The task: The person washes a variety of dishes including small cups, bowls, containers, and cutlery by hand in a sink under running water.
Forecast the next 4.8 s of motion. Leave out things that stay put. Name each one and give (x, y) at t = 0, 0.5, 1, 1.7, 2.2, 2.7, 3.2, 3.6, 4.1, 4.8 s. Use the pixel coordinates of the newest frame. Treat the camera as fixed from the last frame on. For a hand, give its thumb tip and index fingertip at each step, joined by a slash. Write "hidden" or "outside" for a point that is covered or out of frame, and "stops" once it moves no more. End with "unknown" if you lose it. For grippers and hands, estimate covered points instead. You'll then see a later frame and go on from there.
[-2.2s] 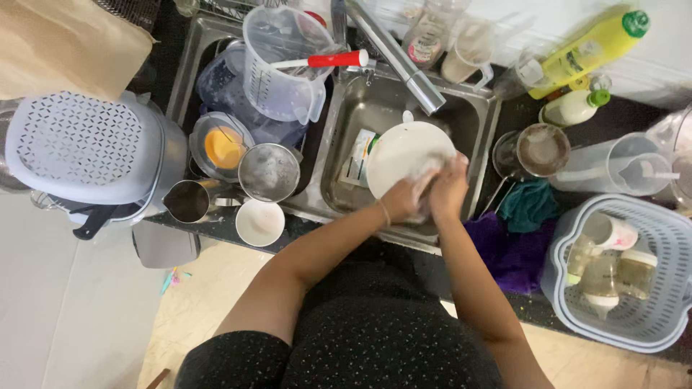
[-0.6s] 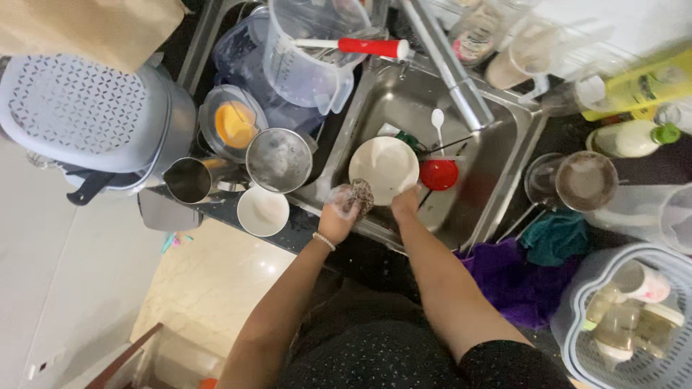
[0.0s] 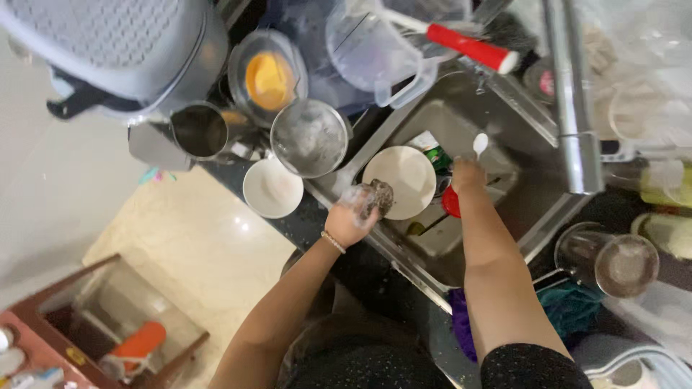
steel wool scourer: (375, 198) (404, 186) (392, 170) (383, 186) (416, 192) (431, 202) (421, 213) (431, 209) (405, 193) (367, 200)
metal spoon: hidden (444, 195) (433, 214) (413, 206) stops
left hand: (377, 208)/(370, 191) (403, 186)/(399, 179) (400, 179)/(402, 166) (387, 198)/(389, 176) (419, 202)/(424, 177) (441, 186)/(437, 177) (419, 185)/(416, 183) (428, 237)/(423, 223) (401, 191)/(404, 181) (379, 200)/(375, 194)
right hand: (460, 172)/(458, 168) (462, 213)/(449, 207) (432, 223)/(427, 233) (439, 174)/(445, 177) (460, 194)/(461, 194) (454, 194)/(441, 187) (446, 196)/(431, 195) (443, 193)/(433, 191) (430, 185)/(425, 183) (415, 202)/(461, 207)

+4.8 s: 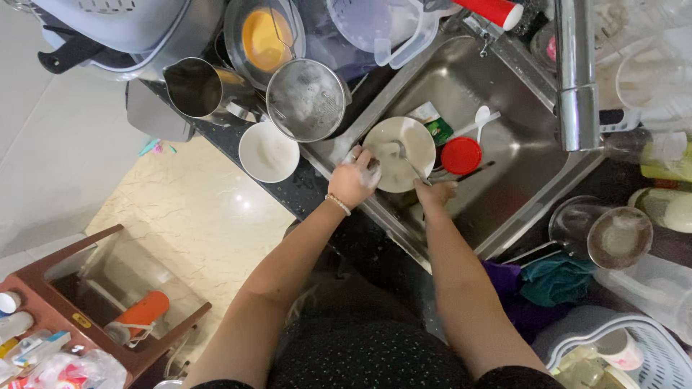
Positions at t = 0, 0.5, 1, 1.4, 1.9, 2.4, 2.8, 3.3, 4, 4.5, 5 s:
steel wool scourer: (367, 168) (363, 164) (430, 174) (443, 173) (382, 164) (409, 183) (500, 154) (429, 191) (518, 169) (575, 211) (495, 180)
black chopsticks: (463, 176) (450, 178) (444, 216) (495, 165) (446, 186) stops
clear plastic cup with handle: (643, 82) (643, 82) (643, 82) (643, 82) (643, 82) (643, 82) (628, 86) (519, 181) (519, 195) (501, 200) (508, 175)
left hand: (378, 168)/(375, 161) (377, 166)/(372, 159) (444, 165)/(431, 171) (450, 174)/(439, 173) (401, 170)/(391, 155) (415, 200)/(416, 181) (530, 131)/(515, 128) (457, 182)/(436, 180) (526, 193)/(532, 149) (577, 239)/(594, 195) (478, 183)/(509, 176)
right hand: (415, 176)/(461, 182) (435, 176)/(436, 185) (430, 216)/(431, 221) (462, 169)/(451, 172) (474, 88)/(505, 71) (478, 99)/(483, 105) (593, 108)/(640, 125) (524, 164)/(527, 173) (500, 220)/(507, 222) (475, 223)/(476, 225) (478, 205)/(481, 194)

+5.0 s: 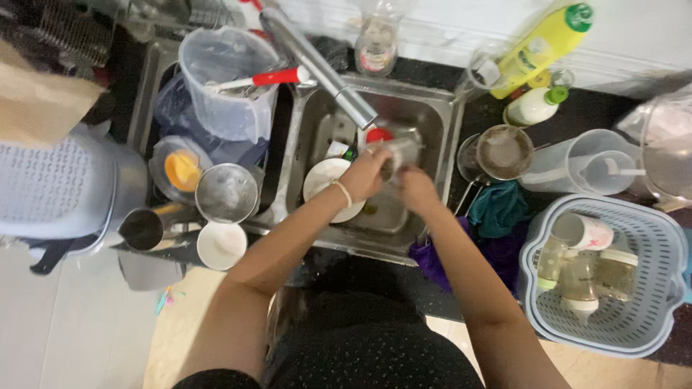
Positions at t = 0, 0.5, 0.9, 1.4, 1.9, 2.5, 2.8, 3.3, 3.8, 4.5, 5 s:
steel wool scourer: (386, 164) (399, 141) (399, 139) (384, 144) (379, 143) hidden hidden hidden (368, 154) (367, 142) hidden
clear plastic cup with handle: (400, 153) (396, 142) (401, 140) (383, 141) (384, 146) (385, 150) (391, 151) (387, 142) (379, 152) (363, 143) (357, 139)
left hand: (378, 173)/(392, 156) (412, 139)/(412, 140) (395, 143)/(385, 132) (389, 153)/(387, 139) (395, 149)/(383, 138) (379, 140)/(368, 127) (371, 137)/(385, 137) (380, 155)/(379, 146) (369, 126)/(357, 133) (376, 143)/(378, 139) (375, 127)/(380, 132)
right hand: (400, 187)/(398, 178) (394, 180)/(385, 166) (394, 171)/(391, 165) (377, 165)/(371, 158) (367, 179)/(366, 166) (398, 145)/(394, 167) (411, 139)/(402, 156) (440, 158)/(398, 156) (406, 145)/(380, 139) (387, 122)/(368, 117) (381, 131)/(358, 127)

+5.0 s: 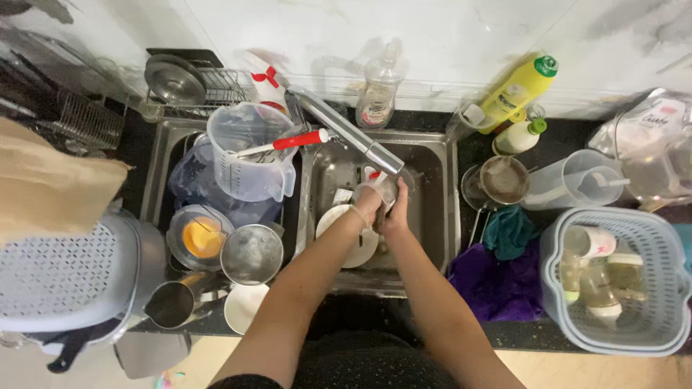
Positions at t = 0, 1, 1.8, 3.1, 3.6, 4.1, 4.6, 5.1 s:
steel wool scourer: hidden hidden (338, 192) (391, 198) (373, 187) (356, 168) (399, 185) (377, 180)
clear plastic cup with handle: (379, 191) (403, 184) (381, 178) (388, 191) (384, 210) (380, 210) (369, 199) (410, 207)
left hand: (393, 180)/(397, 184) (406, 191)/(400, 179) (323, 170)/(337, 169) (405, 201)/(403, 202) (389, 194)/(380, 193) (377, 171)/(350, 158) (408, 181)/(402, 173) (388, 172)/(383, 179)
right hand: (399, 183)/(377, 182) (410, 186)/(403, 185) (400, 166)/(386, 160) (419, 180)/(388, 182) (382, 181)/(383, 181) (381, 174)/(374, 184) (416, 175)/(396, 195) (418, 186)/(385, 190)

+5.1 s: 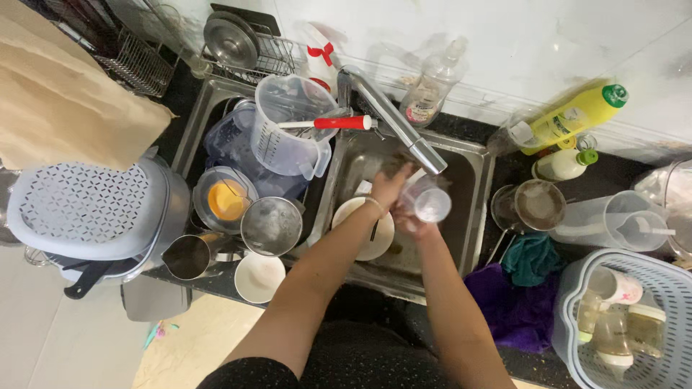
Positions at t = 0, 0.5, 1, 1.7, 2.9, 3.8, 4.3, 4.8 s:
steel wool scourer: (394, 170) (419, 192) (409, 194) (395, 197) (402, 204) (405, 173) (414, 180) (423, 186)
clear plastic cup with handle: (425, 201) (424, 191) (401, 177) (416, 179) (384, 226) stops
small clear plastic cup: (643, 230) (643, 230) (643, 230) (643, 230) (630, 222) (450, 191) (430, 183) (429, 183)
left hand: (407, 164)/(400, 169) (417, 190)/(409, 169) (405, 188)/(403, 179) (425, 180)/(423, 179) (412, 200)/(399, 169) (397, 137)/(414, 139) (407, 221)/(399, 201) (428, 216)/(424, 180)
right hand: (435, 181)/(400, 181) (441, 184)/(418, 175) (421, 166)/(398, 162) (418, 174)/(401, 166) (599, 226)/(647, 207) (423, 203)/(442, 164) (406, 204)/(412, 175) (420, 190)/(428, 167)

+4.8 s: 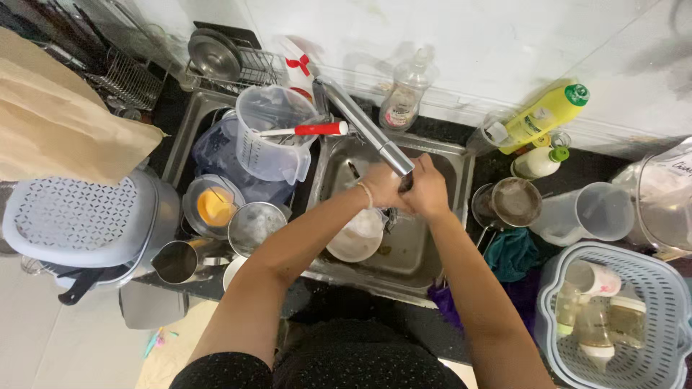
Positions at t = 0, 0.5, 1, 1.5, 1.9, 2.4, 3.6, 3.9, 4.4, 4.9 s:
steel wool scourer: (403, 184) (406, 184) (402, 188) (384, 180) (377, 172) (370, 184) (394, 174) (399, 190) (401, 188) (403, 187)
left hand: (409, 212)/(405, 177) (415, 186)/(406, 169) (403, 189)/(405, 167) (394, 185)/(387, 169) (391, 180)/(383, 161) (379, 193)/(374, 161) (396, 149)/(387, 138) (394, 216)/(400, 183) (388, 193)/(401, 185) (385, 200)/(395, 194)
right hand: (401, 187)/(408, 165) (414, 174)/(406, 185) (425, 173)/(399, 173) (441, 163)/(408, 164) (432, 171)/(423, 168) (394, 188)/(414, 161) (397, 191)/(413, 161) (398, 197)/(413, 164) (397, 199)/(406, 165) (419, 163)/(397, 171)

